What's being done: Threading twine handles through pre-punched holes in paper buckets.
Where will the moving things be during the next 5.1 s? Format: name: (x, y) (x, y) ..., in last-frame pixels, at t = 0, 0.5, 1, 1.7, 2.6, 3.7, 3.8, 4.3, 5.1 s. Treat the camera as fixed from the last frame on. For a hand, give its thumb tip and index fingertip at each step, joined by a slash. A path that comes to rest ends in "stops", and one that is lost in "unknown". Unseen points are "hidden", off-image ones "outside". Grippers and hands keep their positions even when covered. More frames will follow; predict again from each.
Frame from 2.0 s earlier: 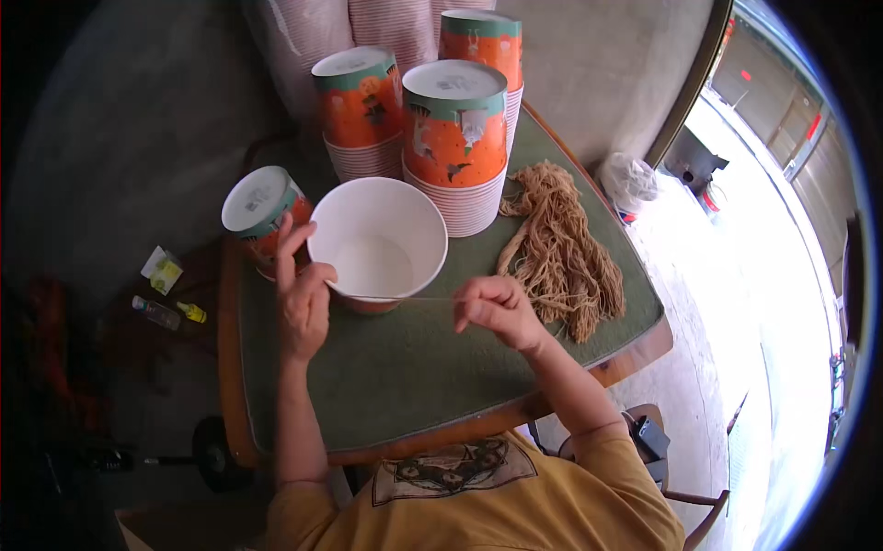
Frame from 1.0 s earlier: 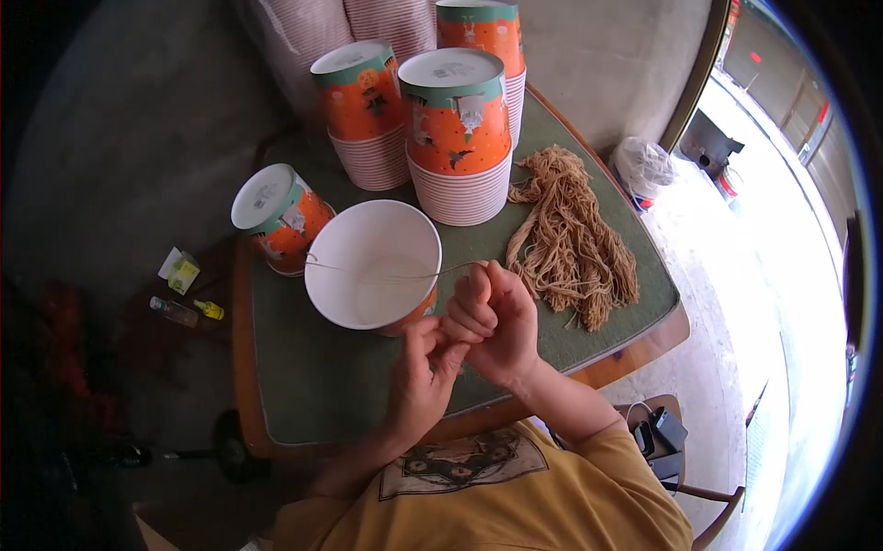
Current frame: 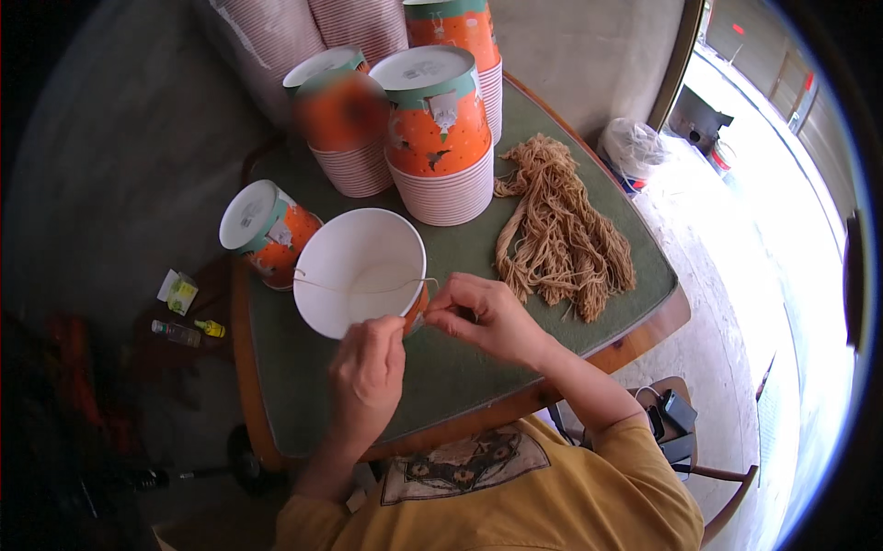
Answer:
orange paper bucket with white interior: (362, 274) (364, 272) (362, 269) (364, 268) (355, 267) (342, 273) stops
strand of tan twine: (393, 288) (402, 282) (326, 285) (409, 281) (395, 257) (374, 264) (373, 268) (371, 271) (377, 267)
left hand: (397, 332)/(397, 322) (430, 316)/(423, 291) (419, 297)/(414, 289) (410, 310)/(400, 296) (383, 296)/(391, 256) (348, 301)/(367, 262) (349, 300)/(371, 266) (369, 293)/(370, 281) (362, 298)/(353, 271)
right hand: (433, 321)/(436, 312) (438, 294)/(434, 307) (432, 284)/(430, 296) (437, 289)/(431, 295) (413, 292)/(417, 287) (388, 292)/(392, 286) (386, 294)/(390, 289) (386, 292)/(383, 299) (408, 267)/(408, 267)

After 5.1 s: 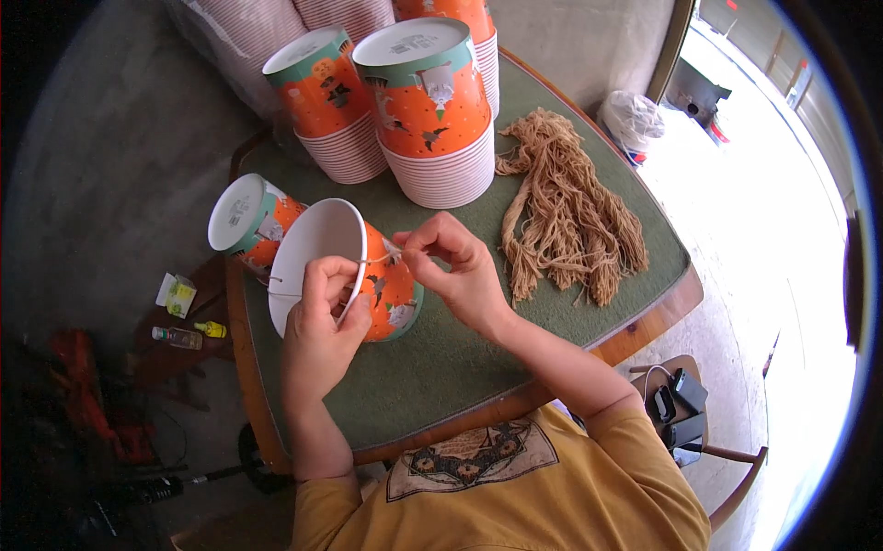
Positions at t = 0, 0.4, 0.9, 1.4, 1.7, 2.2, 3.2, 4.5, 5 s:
orange paper bucket with white interior: (345, 271) (347, 275) (350, 274) (349, 275) (351, 275) (353, 275) (349, 280) (350, 277) (390, 285)
strand of tan twine: (375, 260) (373, 243) (378, 243) (382, 248) (388, 255) (403, 257) (358, 289) (359, 293) (399, 301)
left hand: (361, 295)/(349, 267) (368, 306)/(351, 227) (372, 309)/(357, 231) (377, 309)/(364, 240) (374, 289)/(377, 252) (396, 274)/(394, 273) (449, 358)/(466, 333) (401, 345)/(408, 291) (450, 363)/(464, 342)
right hand: (409, 258)/(409, 258) (407, 276)/(409, 267) (400, 286)/(406, 274) (403, 284)/(409, 275) (405, 285)/(409, 277) (417, 288)/(419, 275) (415, 295)/(414, 283) (414, 269)/(434, 276) (467, 299)/(474, 313)

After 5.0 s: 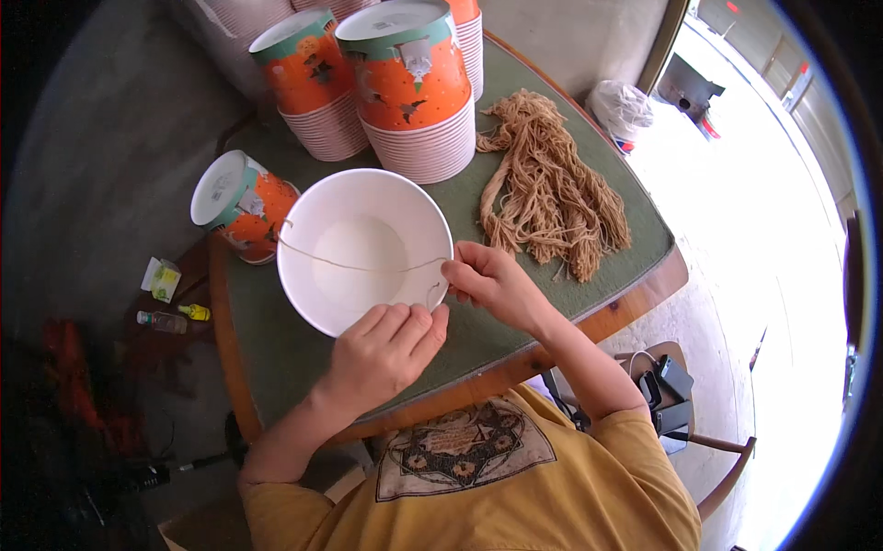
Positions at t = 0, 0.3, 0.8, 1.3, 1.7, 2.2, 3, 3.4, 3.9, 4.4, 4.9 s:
orange paper bucket with white interior: (364, 253) (405, 274) (399, 261) (429, 239) (351, 261) (341, 256) stops
strand of tan twine: (373, 270) (412, 302) (398, 304) (425, 267) (349, 295) (352, 287) (336, 292) (343, 291) (342, 294) stops
left hand: (423, 333)/(438, 311) (447, 351)/(457, 332) (456, 313)/(458, 307) (468, 291)/(467, 290) (399, 297)/(399, 298) (397, 273)/(395, 268) (405, 267)/(405, 267) (402, 266)/(404, 270) (403, 270)/(401, 268) (401, 268)/(395, 258) (396, 263)/(389, 262)
right hand: (442, 268)/(449, 284) (474, 304)/(479, 314) (489, 311)/(489, 300) (480, 263)/(482, 263) (409, 283)/(411, 282) (406, 278)/(403, 267) (417, 264)/(410, 247) (420, 275)/(417, 263) (418, 273)/(414, 262) (415, 269)/(413, 256) (415, 268)/(407, 255)

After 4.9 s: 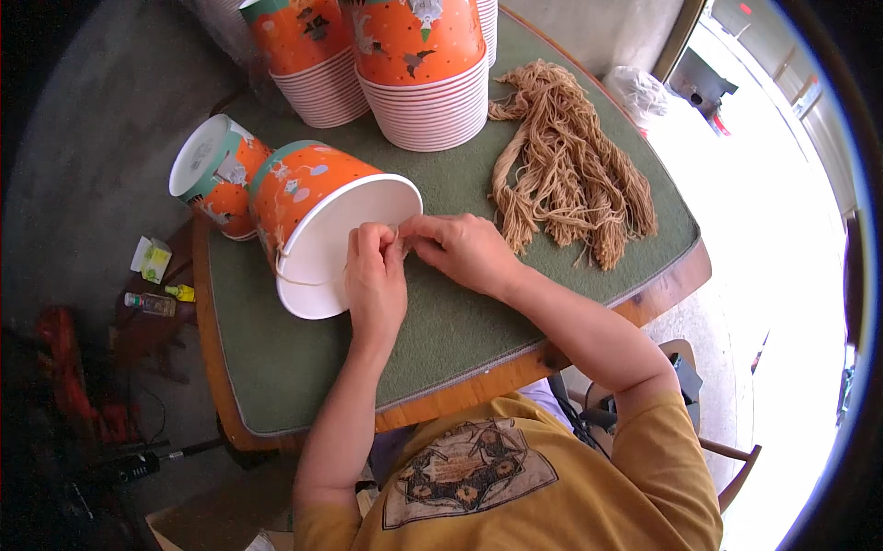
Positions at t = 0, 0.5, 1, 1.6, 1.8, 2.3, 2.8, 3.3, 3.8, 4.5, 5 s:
strand of tan twine: (335, 280) (334, 284) (328, 275) (324, 271) (323, 272) (321, 251) (320, 260) (318, 269) (328, 268) (328, 279) (325, 283)
left hand: (394, 241)/(387, 239) (401, 249)/(393, 245) (397, 243)/(391, 243) (392, 243)/(386, 242) (390, 243)/(385, 242) (386, 232)/(379, 230) (377, 235)/(372, 234) (374, 237)/(368, 237) (384, 238)/(378, 236) (390, 262)/(384, 254) (391, 263)/(384, 260)
right hand: (415, 247)/(407, 233) (416, 254)/(417, 235) (424, 257)/(423, 238) (414, 258)/(410, 240) (414, 255)/(410, 242) (412, 247)/(416, 239) (419, 266)/(418, 259) (423, 276)/(413, 264) (425, 276)/(416, 264) (415, 271)/(409, 260) (410, 264)/(398, 239)

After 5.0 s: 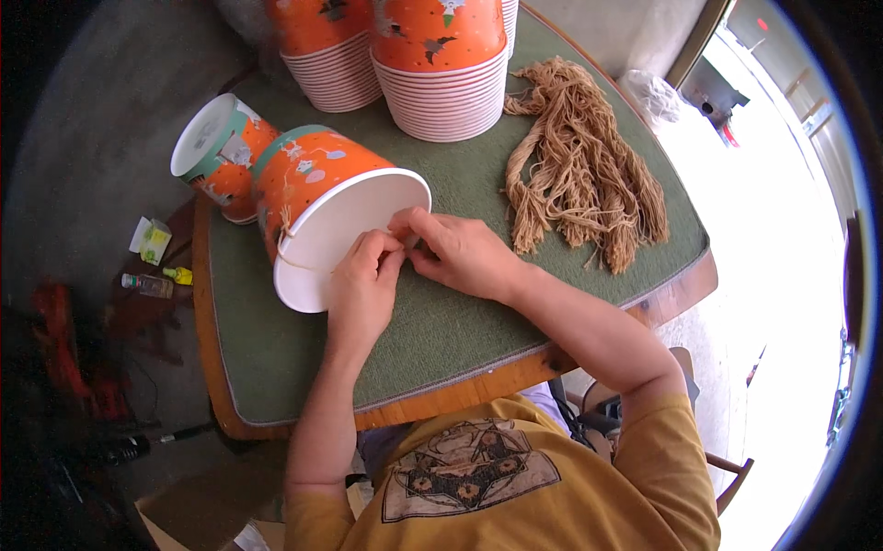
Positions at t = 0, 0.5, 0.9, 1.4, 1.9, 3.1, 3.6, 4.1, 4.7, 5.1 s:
orange paper bucket with white interior: (338, 215) (394, 193) (413, 188) (409, 190) (417, 185) (400, 188) stops
strand of tan twine: (328, 271) (366, 251) (386, 244) (391, 238) (399, 224) (395, 224) (403, 218) (411, 211) stops
left hand: (398, 254)/(391, 250) (448, 250)/(443, 244) (454, 251)/(451, 246) (445, 252)/(444, 246) (445, 264)/(450, 252) (440, 235)/(441, 232) (437, 242)/(433, 229) (438, 249)/(444, 228) (434, 244)/(429, 240) (428, 245)/(424, 238)
right hand: (417, 256)/(406, 229) (461, 255)/(453, 226) (478, 260)/(468, 235) (473, 263)/(464, 250) (468, 297)/(459, 286) (455, 262)/(456, 242) (457, 252)/(461, 240) (455, 252)/(460, 236) (457, 253)/(461, 239) (459, 257)/(456, 247)

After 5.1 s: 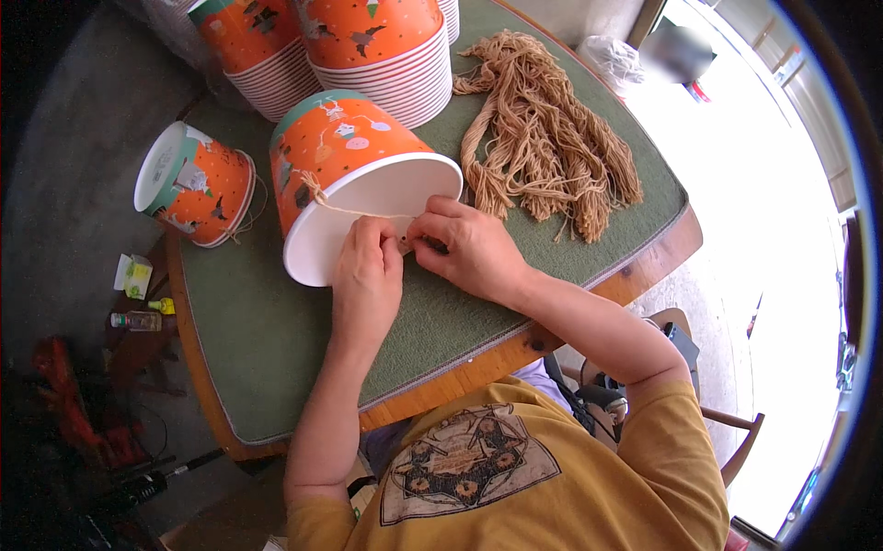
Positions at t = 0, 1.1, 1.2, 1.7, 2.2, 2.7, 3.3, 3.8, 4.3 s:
orange paper bucket with white interior: (359, 186) (351, 189) (349, 190) (345, 193) (344, 192) (323, 166) (321, 171) (295, 169) (287, 161)
strand of tan twine: (367, 214) (356, 224) (354, 228) (347, 236) (348, 236) (338, 150) (341, 95) (312, 112) (308, 99)
left hand: (391, 241)/(385, 234) (396, 247)/(389, 242) (398, 249)/(389, 242) (392, 248)/(384, 240) (388, 244)/(383, 235) (372, 254)/(375, 226) (345, 214)/(332, 202) (316, 206)/(313, 183) (299, 176)/(301, 142)
right hand: (423, 248)/(419, 238) (431, 259)/(427, 245) (434, 260)/(430, 246) (438, 269)/(430, 256) (438, 275)/(427, 252) (418, 237)/(423, 231) (373, 157)/(369, 139) (356, 173)/(345, 167) (349, 151)/(340, 137)

